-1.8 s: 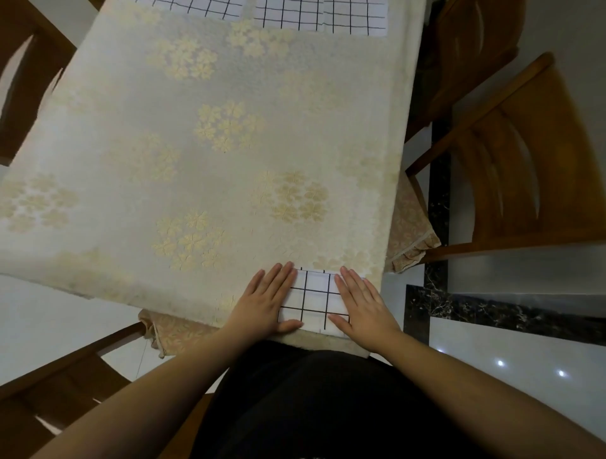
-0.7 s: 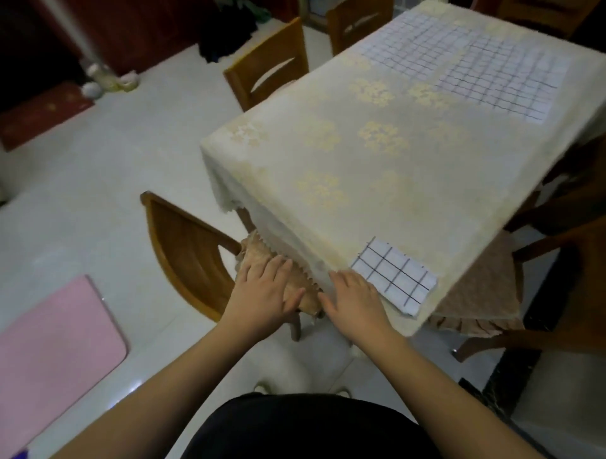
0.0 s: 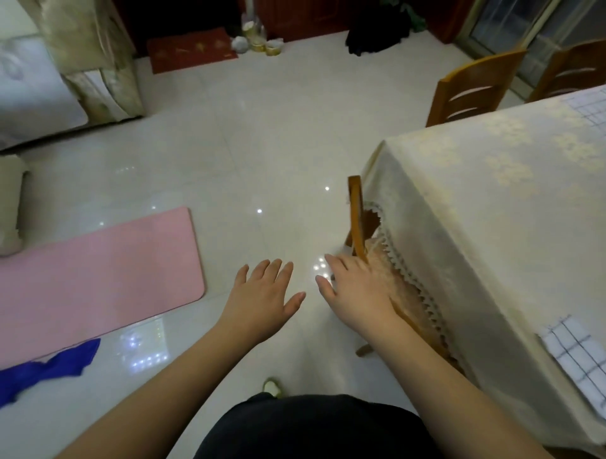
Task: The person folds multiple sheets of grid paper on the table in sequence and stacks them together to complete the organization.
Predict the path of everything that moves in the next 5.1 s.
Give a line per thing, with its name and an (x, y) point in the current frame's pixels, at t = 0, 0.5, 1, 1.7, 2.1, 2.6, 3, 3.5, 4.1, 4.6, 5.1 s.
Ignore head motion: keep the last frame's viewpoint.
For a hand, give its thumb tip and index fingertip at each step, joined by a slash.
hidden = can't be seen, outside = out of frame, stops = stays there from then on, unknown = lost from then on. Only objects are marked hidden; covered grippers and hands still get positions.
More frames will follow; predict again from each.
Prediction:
left hand: (302, 291)/(289, 259) (269, 215)/(264, 199) (270, 132)/(267, 117) (277, 31)/(283, 30) (343, 13)/(347, 14) outside outside outside outside outside outside
right hand: (319, 273)/(327, 252) (290, 216)/(299, 201) (291, 139)/(298, 132) (300, 50)/(312, 42) (355, 19)/(369, 11) outside outside outside outside outside outside

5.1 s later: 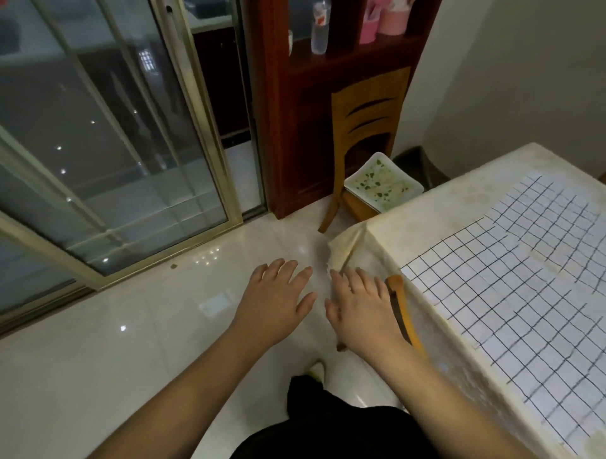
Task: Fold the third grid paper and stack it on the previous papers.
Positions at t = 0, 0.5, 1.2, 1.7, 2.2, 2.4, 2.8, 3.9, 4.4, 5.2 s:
white grid paper: (521, 324) (521, 324) (521, 324) (521, 324) (521, 324) (521, 324) (521, 324) (505, 306) (506, 306) (534, 280)
left hand: (311, 294)/(302, 278) (340, 220)/(334, 214) (357, 166)/(371, 172) (417, 188)/(431, 198) (476, 226)/(482, 236) (504, 236)/(517, 249) (511, 263)/(525, 277) (535, 292)/(539, 292) (537, 287)/(542, 288) (604, 263)/(605, 271)
right hand: (329, 302)/(337, 285) (355, 224)/(362, 219) (370, 184)/(381, 199) (425, 212)/(443, 224) (475, 254)/(494, 272) (473, 267)/(495, 286) (475, 297)/(491, 314) (491, 339)/(488, 345) (493, 338)/(488, 344) (541, 335)/(550, 335)

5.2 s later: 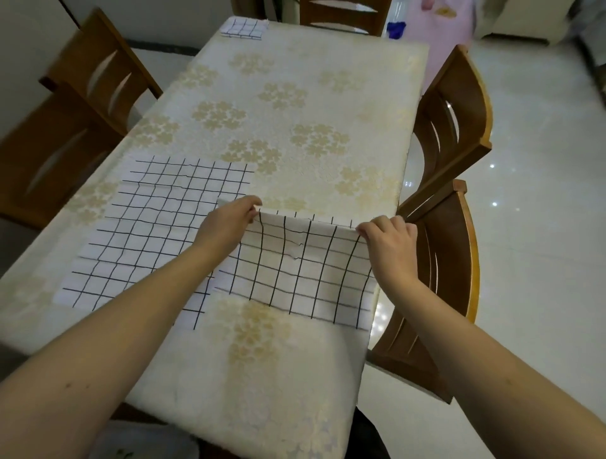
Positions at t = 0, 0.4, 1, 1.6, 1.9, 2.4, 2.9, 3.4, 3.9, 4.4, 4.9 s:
white grid paper: (301, 254) (283, 225) (260, 297) (260, 299) (268, 297) (270, 303) (254, 314) (232, 338) (234, 352) (226, 363) (218, 366)
left hand: (254, 208)/(258, 205) (210, 189)/(212, 180) (200, 324)/(179, 298) (206, 316)/(202, 317) (248, 334)/(241, 337) (255, 342)/(239, 339) (209, 344)/(181, 331) (171, 342)/(180, 329) (168, 379)/(181, 366) (175, 388)/(158, 371) (144, 376)/(142, 365)
right hand: (365, 234)/(362, 229) (350, 239)/(349, 231) (299, 364)/(295, 337) (298, 282)/(297, 269) (292, 247)/(291, 238) (276, 249)/(285, 250) (270, 256)/(279, 254) (256, 271)/(258, 271) (270, 301)/(265, 298) (261, 314)/(255, 297) (270, 315)/(260, 301)

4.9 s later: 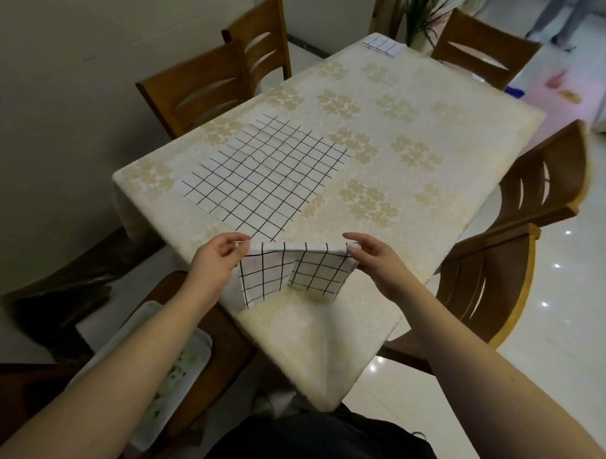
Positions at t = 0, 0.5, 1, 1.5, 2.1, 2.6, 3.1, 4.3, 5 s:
white grid paper: (294, 268) (292, 277) (291, 277) (326, 290) (327, 290) (322, 288) (335, 288) (346, 295) (350, 291)
left hand: (250, 245)/(251, 238) (264, 254)/(266, 247) (287, 252)/(282, 252) (297, 246)/(303, 241) (296, 249)/(291, 249) (291, 279)/(290, 280) (317, 269)/(307, 275) (332, 293)/(320, 280) (335, 289)/(327, 284)
right hand: (347, 249)/(342, 238) (358, 268)/(359, 266) (314, 294)/(317, 284) (373, 261)/(373, 270) (326, 278)/(334, 258) (342, 290)/(352, 268) (340, 312)/(342, 291) (349, 264)/(356, 256) (363, 264)/(365, 266)

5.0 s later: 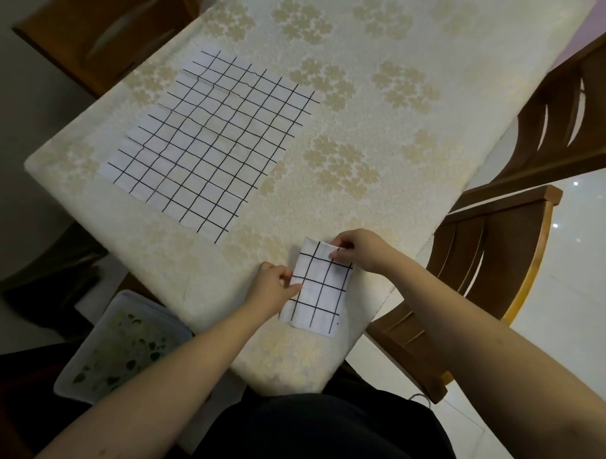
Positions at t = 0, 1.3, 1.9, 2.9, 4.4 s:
white grid paper: (317, 287) (345, 442) outside outside outside
left hand: (301, 284)/(292, 278) (300, 392)/(313, 385) outside outside outside
right hand: (331, 254)/(334, 256) outside outside outside outside

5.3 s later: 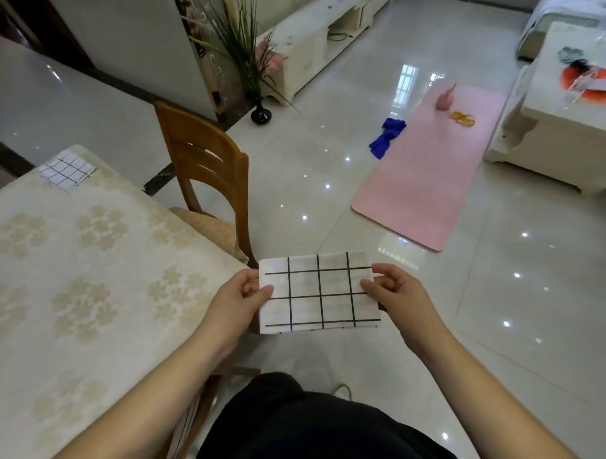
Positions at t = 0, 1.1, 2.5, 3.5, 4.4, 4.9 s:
white grid paper: (318, 292) (295, 125) (210, 59) (120, 62) (53, 107) (62, 152)
left hand: (270, 286)/(272, 275) (263, 128)/(261, 122) (193, 70)/(188, 69) (118, 76)/(110, 75) (61, 113)/(55, 118) (64, 154)/(65, 165)
right hand: (361, 279)/(366, 266) (320, 115)/(317, 111) (218, 45)/(214, 44) (116, 49)/(109, 47) (35, 101)/(32, 107) (48, 148)/(48, 154)

